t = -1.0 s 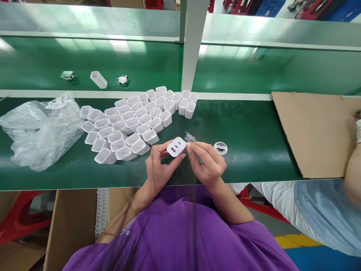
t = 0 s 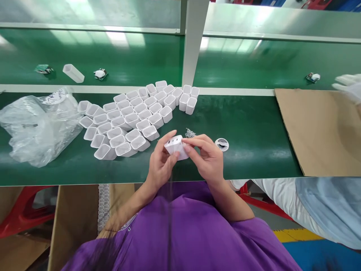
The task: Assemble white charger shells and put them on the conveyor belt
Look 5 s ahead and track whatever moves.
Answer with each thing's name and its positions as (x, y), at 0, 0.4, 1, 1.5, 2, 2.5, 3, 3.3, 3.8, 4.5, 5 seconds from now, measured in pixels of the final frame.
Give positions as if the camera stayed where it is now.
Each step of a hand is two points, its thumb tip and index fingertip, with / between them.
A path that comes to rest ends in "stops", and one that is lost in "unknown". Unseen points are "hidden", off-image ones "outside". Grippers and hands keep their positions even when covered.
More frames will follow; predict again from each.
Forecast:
white charger shell: (176, 147) (170, 152) (167, 154) (168, 154) (170, 147) (178, 146) (209, 45) (161, 57) stops
white charger shell: (151, 133) (151, 133) (151, 133) (151, 133) (151, 133) (151, 133) (151, 133) (151, 133) (151, 133) (151, 133) (166, 135)
left hand: (179, 151)/(174, 133) (173, 148)/(174, 139) (174, 151)/(172, 144) (171, 151)/(174, 142) (164, 136)/(176, 143) (170, 135)/(181, 150) (170, 140)/(178, 146) (171, 141)/(177, 148) (177, 145)/(179, 152) (151, 133)/(152, 134) (160, 138)/(159, 137)
right hand: (187, 145)/(182, 141) (177, 150)/(174, 146) (175, 153)/(174, 152) (173, 154)/(172, 150) (170, 157)/(171, 136) (170, 154)/(174, 139) (208, 75)/(212, 66) (205, 82)/(208, 65) (197, 134)/(195, 136) (195, 134)/(194, 136) (194, 132)/(195, 137)

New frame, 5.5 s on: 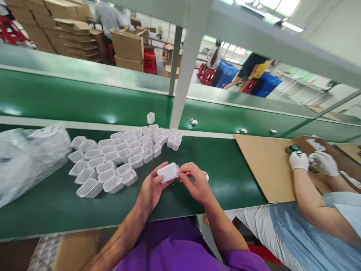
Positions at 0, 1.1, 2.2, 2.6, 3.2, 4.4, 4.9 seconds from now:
white charger shell: (168, 173) (162, 177) (157, 180) stops
left hand: (165, 174)/(167, 166) (170, 181)/(162, 172) (165, 180)/(157, 172) (167, 180)/(158, 172) (165, 179)/(156, 170) (163, 177)/(157, 169) (164, 178)/(161, 169)
right hand: (180, 174)/(177, 175) (174, 176)/(169, 176) (167, 185)/(165, 174) (168, 174)/(164, 173) (167, 176)/(163, 173) (172, 192)/(163, 176) (176, 199)/(166, 178)

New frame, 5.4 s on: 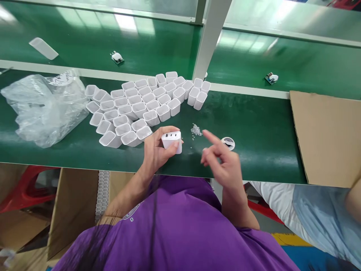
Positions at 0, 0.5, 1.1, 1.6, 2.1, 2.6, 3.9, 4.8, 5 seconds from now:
white charger shell: (172, 142) (180, 146) (181, 147) (181, 148) (181, 147) (181, 143) (178, 148) stops
round white and black tool: (228, 143) (222, 148) (197, 145) (194, 148) (194, 148) (194, 148) (197, 146) (192, 146) (192, 148)
left hand: (180, 141)/(177, 131) (186, 139)/(185, 136) (186, 144)/(186, 138) (187, 145)/(188, 139) (185, 147)/(187, 140) (186, 148)/(188, 140) (182, 140)/(182, 134) (183, 147)/(180, 141) (184, 150)/(180, 144)
right hand: (208, 148)/(202, 131) (217, 144)/(226, 144) (194, 145)/(197, 139) (192, 146)/(191, 140) (192, 146)/(191, 140) (193, 144)/(192, 139) (195, 142)/(193, 138) (189, 143)/(187, 139) (189, 144)/(187, 141)

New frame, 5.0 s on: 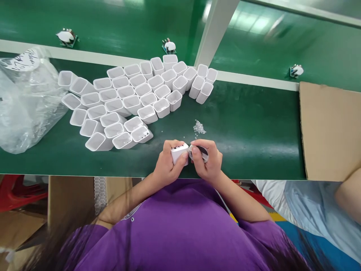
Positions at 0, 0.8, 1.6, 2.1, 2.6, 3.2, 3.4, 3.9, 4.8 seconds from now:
white charger shell: (180, 154) (178, 153) (177, 149) (173, 146) (207, 115) (219, 51) stops
white charger shell: (142, 135) (142, 135) (142, 135) (142, 135) (142, 135) (142, 135) (142, 135) (141, 135) (185, 136)
round white and black tool: (199, 154) (199, 152) (239, 138) stops
left hand: (187, 154)/(182, 147) (184, 150)/(179, 143) (179, 140)/(178, 137) (170, 129)/(179, 136) (179, 135)/(190, 140) (169, 133)/(174, 145) (156, 135)/(159, 156) (139, 135)/(136, 131) (181, 140)/(172, 139)
right hand: (194, 148)/(191, 144) (196, 143)/(192, 141) (235, 132)/(233, 131) (175, 155)/(173, 142) (205, 120)/(210, 100) (226, 52)/(229, 33) (212, 113)/(207, 114) (197, 147)/(196, 153) (198, 148)/(195, 150)

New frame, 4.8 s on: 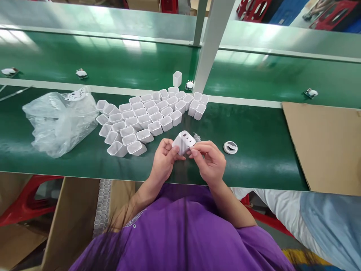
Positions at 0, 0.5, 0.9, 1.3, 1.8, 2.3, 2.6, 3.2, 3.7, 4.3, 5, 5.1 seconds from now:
white charger shell: (184, 143) (183, 147) (181, 147) (180, 145) (181, 147) (183, 148) (182, 147) (177, 150) (174, 152) (173, 153) (181, 154) (182, 154)
left hand: (179, 144)/(173, 146) (186, 153)/(182, 142) (187, 154)/(179, 145) (186, 153)/(177, 146) (189, 157)/(179, 146) (186, 157)/(182, 144) (186, 158)/(178, 145) (179, 152)/(180, 144) (179, 152)/(179, 143) (181, 154)/(177, 148) (181, 149)/(177, 144) (180, 145)/(179, 144)
right hand: (192, 150)/(190, 151) (195, 145)/(191, 145) (194, 145)/(188, 146) (193, 145)/(189, 147) (193, 145)/(190, 147) (194, 145)/(191, 147) (193, 147)/(188, 145) (186, 149)/(183, 143) (183, 151)/(180, 149) (183, 154)/(179, 155) (180, 167)/(182, 149) (178, 165)/(182, 146)

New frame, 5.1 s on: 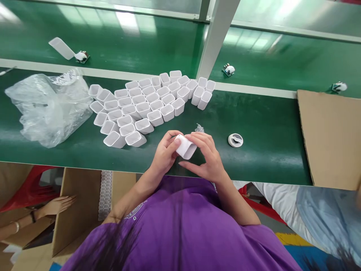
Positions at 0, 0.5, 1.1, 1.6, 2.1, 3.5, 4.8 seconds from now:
white charger shell: (186, 147) (186, 145) (185, 143) (191, 138) (225, 65) (190, 60) (190, 60)
white charger shell: (135, 139) (135, 139) (135, 139) (135, 139) (135, 139) (148, 135) (185, 140)
left hand: (182, 137)/(181, 136) (179, 138)/(180, 137) (184, 147)/(177, 134) (186, 148)/(183, 132) (180, 140)/(178, 128) (143, 138)/(139, 140) (195, 148)/(180, 135)
right hand: (180, 158)/(185, 139) (182, 149)/(184, 136) (189, 152)/(199, 129) (200, 147)/(205, 129) (222, 71)/(223, 57) (184, 144)/(182, 149) (199, 139)/(194, 139)

